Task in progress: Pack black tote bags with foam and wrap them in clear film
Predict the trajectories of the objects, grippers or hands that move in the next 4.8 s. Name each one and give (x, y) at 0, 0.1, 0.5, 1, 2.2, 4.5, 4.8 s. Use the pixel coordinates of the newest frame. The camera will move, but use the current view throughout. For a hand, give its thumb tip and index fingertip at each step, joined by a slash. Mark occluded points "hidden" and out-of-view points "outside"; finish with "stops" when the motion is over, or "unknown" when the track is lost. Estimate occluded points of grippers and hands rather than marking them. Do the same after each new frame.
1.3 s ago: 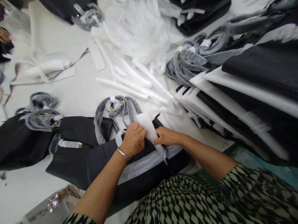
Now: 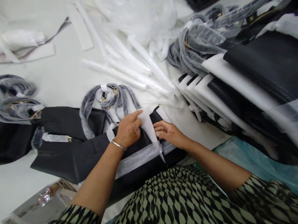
white foam strip: (149, 128) (151, 128) (151, 128) (151, 130) (147, 144) hidden hidden
left hand: (136, 125)/(141, 126) (136, 125)/(142, 125) (135, 126)/(141, 125) (137, 126)/(141, 126) (134, 128)/(140, 122) (99, 153)/(96, 148) unknown
right hand: (156, 135)/(154, 129) (163, 141)/(162, 139) (165, 160)/(163, 158) (164, 160)/(165, 160) (160, 133)/(162, 131) (86, 55)/(79, 50) (85, 44)/(79, 45)

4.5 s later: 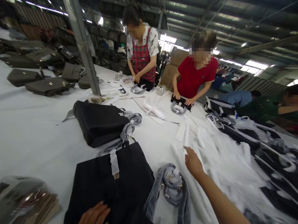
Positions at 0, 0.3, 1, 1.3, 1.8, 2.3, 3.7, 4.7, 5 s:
white foam strip: (181, 133) (181, 133) (177, 165) outside outside (143, 158) (130, 191) (135, 204) (128, 223)
right hand: (188, 156)/(184, 148) (180, 139)/(175, 135) (191, 175)/(191, 171) outside unknown

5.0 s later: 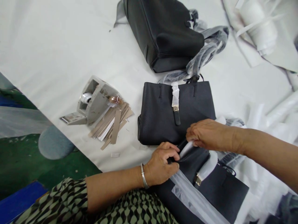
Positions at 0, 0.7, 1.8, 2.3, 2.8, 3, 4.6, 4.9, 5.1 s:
black tote bag with clear film band: (200, 190) (200, 194) (199, 193) (199, 194) (198, 197) (199, 198) (196, 192) (194, 198) (188, 190)
white foam strip: (189, 147) (188, 148) (176, 155) (174, 160) (179, 158) (177, 160) (177, 176) stops
left hand: (177, 165)/(180, 163) (179, 164)/(180, 162) (150, 173)/(159, 173) (156, 178)/(157, 177) (150, 180)/(152, 179) (150, 181)/(149, 179) unknown
right hand: (196, 141)/(196, 145) (193, 146)/(197, 149) (179, 155)/(182, 156) (178, 157)/(179, 157) (188, 156)/(187, 152) (188, 153)/(189, 154) outside outside outside

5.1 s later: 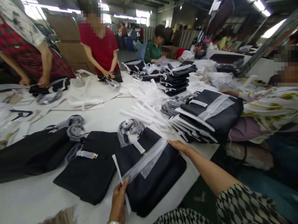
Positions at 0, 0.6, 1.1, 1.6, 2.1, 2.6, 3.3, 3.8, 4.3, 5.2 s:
black tote bag with clear film band: (146, 166) (147, 163) (158, 175) (157, 174) (157, 174) (157, 174) (157, 174) (157, 174) (157, 174) (160, 178)
left hand: (128, 178)/(129, 179) (126, 177)/(123, 174) (138, 193)/(132, 190) (147, 186)/(134, 176) (160, 201)/(148, 186) (153, 198)/(143, 186) (150, 198)/(144, 188) (157, 197)/(154, 183) (158, 194)/(156, 179) (141, 186)/(133, 190)
right hand: (167, 140)/(168, 148) (170, 145)/(172, 142) (186, 165)/(187, 157) (167, 166)/(162, 153) (168, 166)/(163, 158) (152, 180)/(151, 181) (154, 184)/(155, 185) (151, 181)/(151, 181) (160, 171)/(152, 160) (178, 158)/(177, 153)

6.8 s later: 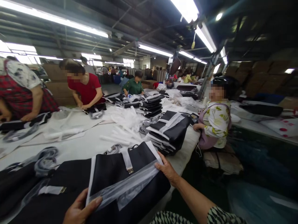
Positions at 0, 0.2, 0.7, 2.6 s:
black tote bag with clear film band: (128, 184) (127, 177) (123, 163) (171, 131)
left hand: (100, 195)/(96, 186) (99, 192)/(93, 181) (99, 175)/(90, 165) (180, 133)/(174, 126)
right hand: (156, 163)/(156, 151) (158, 159)/(158, 147) (154, 136)/(154, 125) (169, 106)/(168, 106)

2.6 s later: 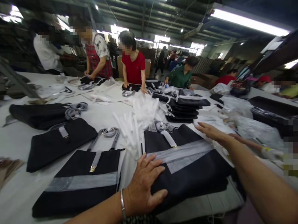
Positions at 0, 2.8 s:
left hand: (164, 195)/(166, 171) (49, 187)/(49, 177)
right hand: (196, 127)/(198, 124) (111, 185)/(126, 168)

